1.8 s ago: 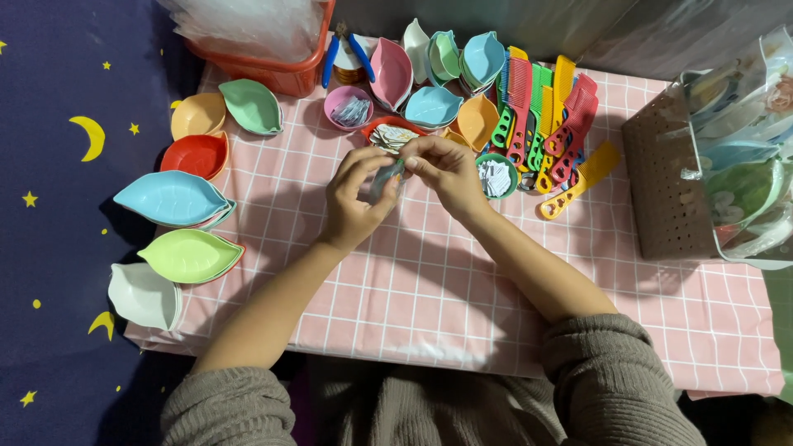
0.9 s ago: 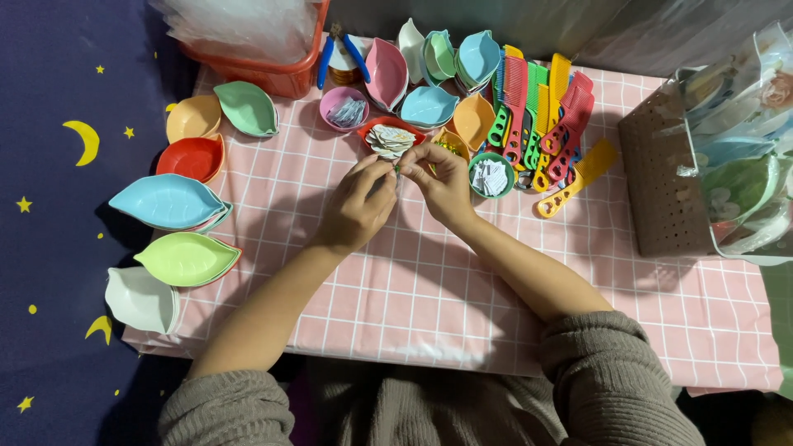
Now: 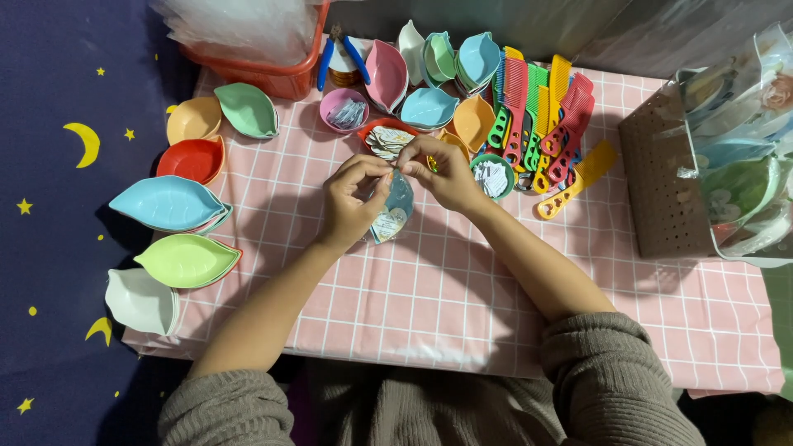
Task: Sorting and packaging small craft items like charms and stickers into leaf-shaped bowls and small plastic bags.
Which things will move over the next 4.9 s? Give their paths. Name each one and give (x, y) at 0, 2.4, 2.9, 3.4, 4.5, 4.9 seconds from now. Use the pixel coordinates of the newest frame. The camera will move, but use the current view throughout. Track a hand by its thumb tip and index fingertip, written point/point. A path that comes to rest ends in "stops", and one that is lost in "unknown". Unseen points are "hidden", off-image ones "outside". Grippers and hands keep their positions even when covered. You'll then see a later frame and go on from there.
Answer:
bagged blue leaf bowl: (392, 208) (376, 247) (379, 212) (403, 178) (653, 225) outside
right hand: (395, 164)/(395, 163) (366, 208)/(363, 203) (388, 167)/(383, 165) (429, 132)/(424, 132) (675, 195)/(686, 169) outside

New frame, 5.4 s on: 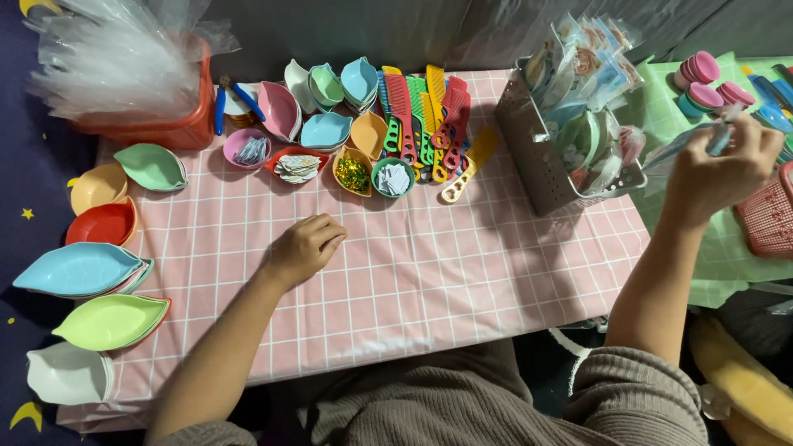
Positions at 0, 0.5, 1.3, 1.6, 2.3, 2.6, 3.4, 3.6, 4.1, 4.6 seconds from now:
bagged blue leaf bowl: (700, 141) (637, 153) (628, 166) stops
clear plastic bag: hidden hidden hidden hidden hidden hidden (293, 214) (293, 219) (294, 242) (330, 254)
left hand: (339, 237)/(344, 236) (336, 237)/(343, 236) (257, 205)/(243, 211) (229, 202)/(220, 203) (86, 93)/(97, 101) (51, 96)/(69, 82) (261, 176)/(258, 158) (258, 176)/(251, 164) (274, 192)/(272, 190) (312, 222)/(297, 219)
right hand: (725, 140)/(726, 122) (645, 133)/(655, 141) (359, 236)/(359, 235) (312, 260)/(314, 255) (319, 249)/(300, 242) (320, 248)/(303, 243) (336, 194)/(330, 199) (329, 196)/(333, 205) (332, 191)/(327, 200) (321, 202)/(320, 200)

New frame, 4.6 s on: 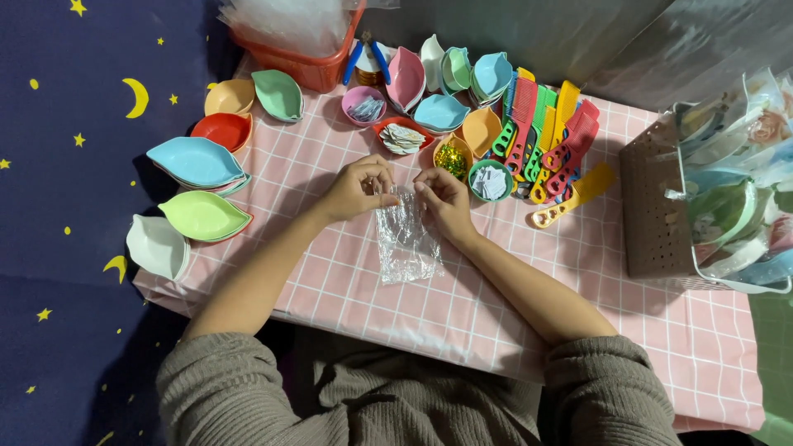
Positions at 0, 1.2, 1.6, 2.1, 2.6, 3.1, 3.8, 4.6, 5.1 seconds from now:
clear plastic bag: (405, 235) (393, 242) (393, 243) (393, 244) (389, 244) (392, 244) (405, 234) (413, 198) (404, 197)
mint green leaf bowl: (278, 94) (277, 86) (279, 91) (345, 120) (378, 144) (377, 166) (392, 186) (418, 164) (409, 161)
left hand: (401, 198)/(388, 190) (298, 116)/(293, 116) (289, 110)/(281, 106) (317, 108)/(319, 113) (357, 152)/(351, 136) (377, 162)/(368, 130) (396, 178)/(396, 145) (411, 173)/(416, 165) (400, 160)/(404, 154)
right hand: (415, 182)/(415, 180) (409, 191)/(416, 211) (406, 193)/(415, 212) (406, 197)/(411, 210) (402, 198)/(405, 207) (405, 199)/(409, 208) (411, 189)/(415, 188) (438, 167)/(440, 141) (509, 118)/(506, 113)

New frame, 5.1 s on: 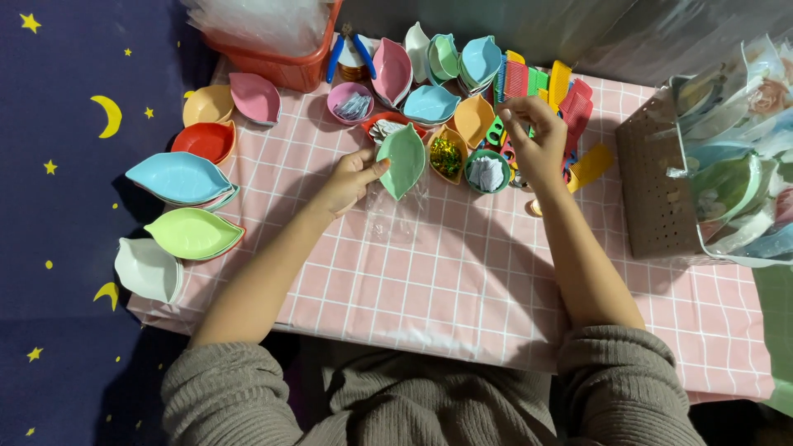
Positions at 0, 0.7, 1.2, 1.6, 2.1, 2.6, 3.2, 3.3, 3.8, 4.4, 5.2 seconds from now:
clear plastic bag: (398, 198) (344, 161) (349, 161) (353, 162) (364, 170) (376, 171) (376, 168) (376, 167) (376, 166) (376, 166) (369, 166)
mint green leaf bowl: (400, 161) (341, 126) (345, 126) (348, 130) (365, 138) (376, 138) (374, 135) (375, 134) (373, 134) (374, 134) (368, 158)
white heart-shaped tag: hidden hidden hidden (397, 101) (407, 93) (381, 91) (370, 124) (371, 125) (368, 131) (369, 136) (369, 163)
left hand: (391, 161)/(394, 153) (325, 120)/(328, 128) (332, 118)/(336, 120) (337, 120)/(340, 126) (351, 134)/(354, 137) (359, 141)/(361, 146) (361, 134)/(366, 124) (361, 134)/(364, 122) (359, 135)/(361, 120) (362, 134)/(361, 118) (359, 133)/(357, 107)
right hand: (501, 110)/(498, 104) (419, 147)/(416, 145) (384, 138)/(378, 125) (402, 100)/(411, 105) (411, 77)/(419, 90) (390, 89)/(394, 90) (384, 114)/(372, 107) (383, 115)/(370, 109) (378, 115)/(374, 110) (373, 114)/(370, 105) (361, 125)/(358, 112)

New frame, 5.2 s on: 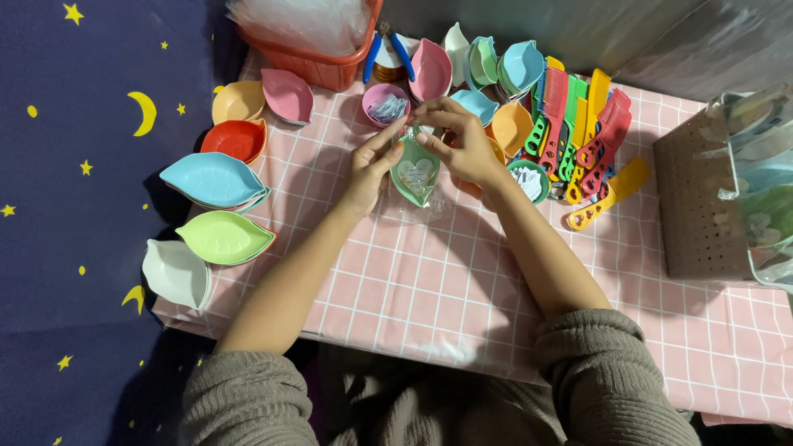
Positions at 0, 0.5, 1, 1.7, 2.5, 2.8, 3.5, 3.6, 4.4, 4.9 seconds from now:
clear plastic bag: (415, 176) (410, 171) (409, 167) (412, 174) (406, 170) (401, 166) (402, 155) (401, 152) (446, 151) (444, 151)
mint green leaf bowl: (415, 167) (412, 161) (411, 158) (414, 168) (405, 170) (400, 170) (402, 165) (402, 162) (446, 157) (444, 163)
white heart-shaped tag: (415, 172) (411, 168) (412, 162) (413, 177) (404, 174) (398, 175) (401, 175) (401, 172) (446, 162) hidden
left hand: (406, 141)/(405, 113) (397, 135)/(405, 124) (390, 134)/(397, 127) (400, 140)/(398, 127) (392, 133)/(395, 120) (386, 129)/(391, 115) (373, 127)/(382, 115) (370, 123)/(381, 110) (461, 108)/(455, 105) (450, 115)/(450, 114)
right hand: (412, 134)/(409, 119) (422, 128)/(429, 126) (424, 134)/(428, 118) (420, 144)/(417, 128) (416, 141)/(414, 134) (410, 139)/(409, 132) (430, 118)/(426, 86) (421, 120)/(409, 106) (468, 103)/(456, 111) (456, 111)/(444, 123)

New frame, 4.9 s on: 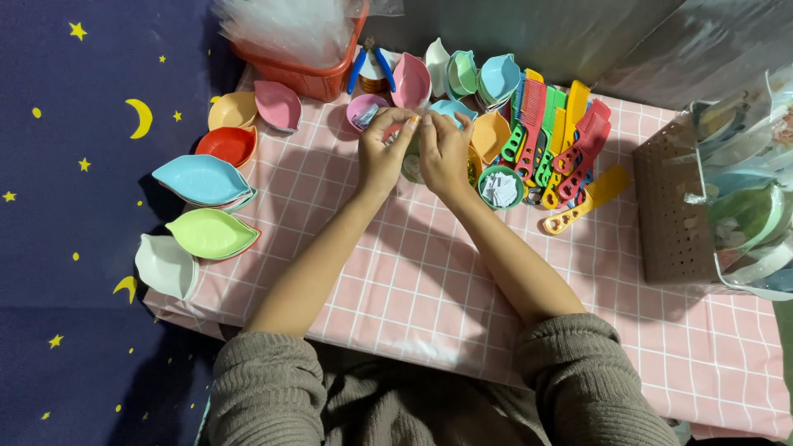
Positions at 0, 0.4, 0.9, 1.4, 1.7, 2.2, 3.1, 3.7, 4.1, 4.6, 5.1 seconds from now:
clear plastic bag: (414, 155) (411, 149) (409, 131) (409, 129) (409, 122) (404, 124) (419, 177) (416, 168) (393, 151) (389, 144) (397, 153)
mint green leaf bowl: (414, 166) (414, 164) hidden hidden hidden hidden (419, 178) (416, 170) (395, 151) (390, 146) (398, 156)
white heart-shaped tag: hidden hidden hidden hidden hidden hidden (419, 190) (420, 182) (400, 160) (396, 154) (402, 168)
left hand: (417, 121)/(418, 120) (415, 121)/(415, 118) (408, 121)/(410, 117) (413, 120)/(410, 115) (408, 122)/(403, 105) (406, 123)/(400, 106) (418, 148)/(423, 138) (404, 146)/(409, 141) (372, 119)/(377, 122) (370, 112)/(374, 116) (383, 122)/(387, 125)
right hand: (424, 118)/(414, 129) (425, 119)/(421, 129) (412, 128)/(414, 137) (413, 130)/(416, 140) (415, 127)/(418, 138) (405, 133)/(404, 138) (417, 137)/(396, 141) (508, 99)/(499, 92) (495, 134)/(485, 128) (474, 158)/(462, 158) (470, 153)/(467, 159)

